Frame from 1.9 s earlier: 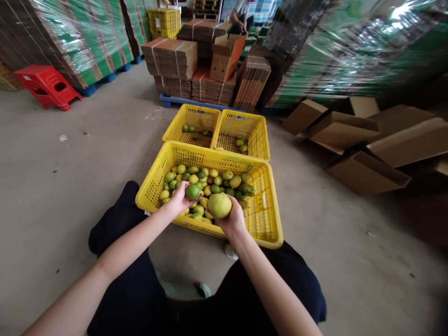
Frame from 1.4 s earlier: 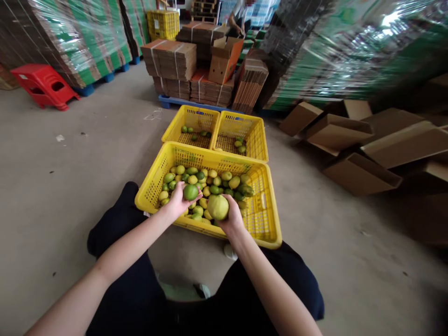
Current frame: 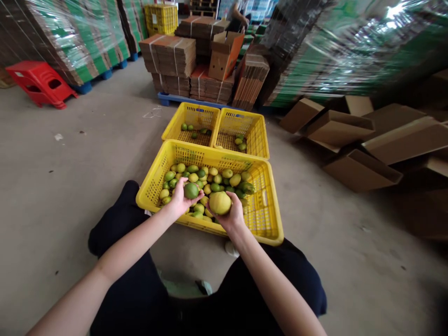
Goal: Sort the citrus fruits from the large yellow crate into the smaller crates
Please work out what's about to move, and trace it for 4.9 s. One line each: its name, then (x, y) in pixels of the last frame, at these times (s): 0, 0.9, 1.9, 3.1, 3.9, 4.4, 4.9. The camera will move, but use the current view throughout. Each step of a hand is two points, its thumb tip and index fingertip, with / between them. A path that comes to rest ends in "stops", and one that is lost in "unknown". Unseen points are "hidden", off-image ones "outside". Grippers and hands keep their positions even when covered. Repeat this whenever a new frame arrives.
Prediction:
small green citrus: (190, 190) (190, 191) (200, 185) (198, 186) (198, 190) (202, 179) (204, 182)
round yellow-green lemon: (220, 203) (220, 202) (223, 192) (224, 190) (215, 197) (222, 188) (221, 188)
left hand: (187, 179)/(192, 181) (187, 180)/(191, 181) (207, 193)/(202, 182) (203, 176)/(196, 184) (199, 176)/(200, 188) (208, 186)/(201, 172) (208, 189)/(209, 177)
right hand: (224, 192)/(223, 193) (223, 191)/(220, 192) (215, 194)/(228, 184) (222, 183)/(225, 185) (218, 185)/(206, 196) (213, 190)/(224, 182) (214, 193)/(226, 179)

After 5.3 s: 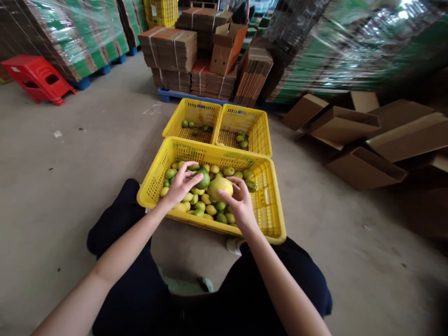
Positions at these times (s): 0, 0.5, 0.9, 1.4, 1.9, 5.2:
round yellow-green lemon: (221, 189) (220, 190) (219, 191) (219, 189) (220, 193) (223, 128)
left hand: (204, 176)/(200, 168) (202, 181)/(206, 178) (209, 183)/(203, 177) (199, 171)/(199, 174) (199, 174)/(199, 177) (188, 202)/(187, 205)
right hand: (217, 190)/(226, 180) (217, 195)/(218, 183) (217, 187)/(214, 184) (228, 183)/(223, 184) (223, 182)/(216, 184) (233, 177)/(233, 177)

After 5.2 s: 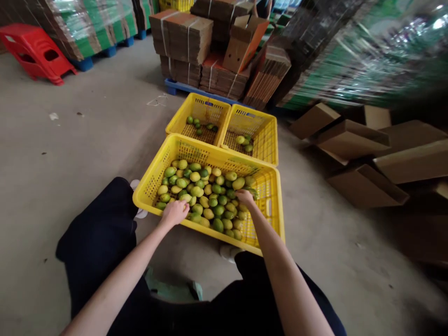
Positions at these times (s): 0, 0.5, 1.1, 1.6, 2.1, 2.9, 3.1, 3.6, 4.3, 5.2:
large ridged yellow lemon: (239, 183) (234, 176) (225, 177) (273, 199) (329, 171) (255, 219) (257, 214) (256, 214) (245, 218) (251, 214)
dark green citrus: hidden hidden hidden hidden hidden (208, 183) (207, 189) (207, 191) (212, 193) (212, 187)
left hand: (187, 204)/(185, 207) (188, 206)/(186, 212) (188, 205)/(185, 210) (203, 185)/(200, 181) (211, 178)/(208, 173) (211, 195)/(216, 175) (209, 201)/(216, 183) (204, 194)/(217, 189) (216, 176)/(210, 205) (221, 195)/(213, 180)
right hand: (236, 183)/(236, 183) (234, 187)/(242, 180) (227, 180)/(228, 176) (263, 187)/(255, 182) (284, 179)/(275, 178) (221, 201)/(233, 179) (216, 204)/(233, 188) (218, 204)/(230, 195) (231, 194)/(219, 200) (231, 192)/(234, 189)

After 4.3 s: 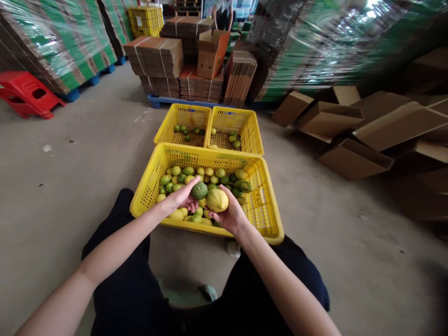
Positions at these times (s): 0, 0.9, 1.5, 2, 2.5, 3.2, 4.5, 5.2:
large ridged yellow lemon: (217, 200) (218, 196) (221, 187) (220, 187) (218, 189) (225, 193) (215, 203) (218, 202)
dark green citrus: (199, 190) (198, 184) (200, 184) (200, 185) (198, 184) (187, 184) (186, 191) (185, 192)
left hand: (201, 174)/(200, 201) (207, 189)/(199, 178) (203, 191)/(204, 180) (200, 190)/(204, 182) (198, 189)/(202, 181) (189, 174)/(192, 175) (185, 180)/(191, 181) (183, 178)/(195, 179)
right hand: (218, 187)/(207, 195) (215, 185)/(220, 183) (215, 191)/(223, 178) (215, 192)/(221, 179) (213, 194)/(218, 180) (227, 177)/(221, 181) (217, 188)/(212, 188) (221, 188)/(216, 188)

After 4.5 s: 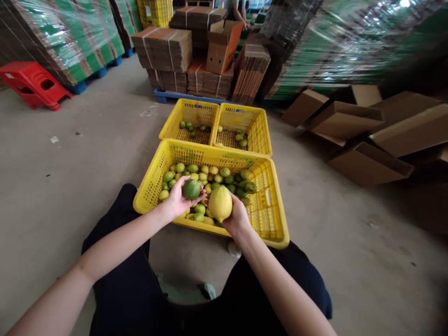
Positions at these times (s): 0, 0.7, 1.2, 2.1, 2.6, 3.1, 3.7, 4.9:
large ridged yellow lemon: (221, 203) (224, 203) (224, 202) (223, 202) (225, 207) (226, 204) (228, 202) (225, 193)
dark green citrus: (191, 189) (190, 191) (193, 187) (189, 186) (185, 186) (190, 190) (190, 186) (205, 189)
left hand: (190, 178)/(197, 179) (189, 177)/(200, 178) (189, 178)/(197, 179) (186, 175)/(194, 176) (186, 175)/(191, 178) (190, 177)/(195, 178) (188, 180)/(196, 179) (210, 201)/(206, 183)
right hand: (223, 188)/(218, 188) (228, 188)/(222, 189) (226, 189)/(220, 187) (225, 191)/(220, 187) (226, 187)/(221, 190) (230, 191)/(224, 188) (231, 190)/(225, 189) (215, 198)/(226, 183)

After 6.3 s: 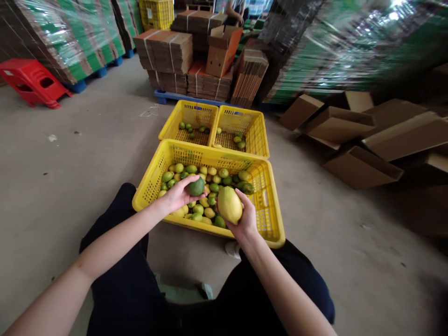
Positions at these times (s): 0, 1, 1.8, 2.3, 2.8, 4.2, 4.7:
large ridged yellow lemon: (230, 204) (228, 208) (227, 206) (224, 206) (224, 206) (179, 249) hidden
right hand: (232, 190)/(228, 191) (232, 189)/(227, 191) (230, 188)/(229, 191) (229, 190)/(225, 192) (228, 191)/(222, 190) (180, 251)/(157, 236) unknown

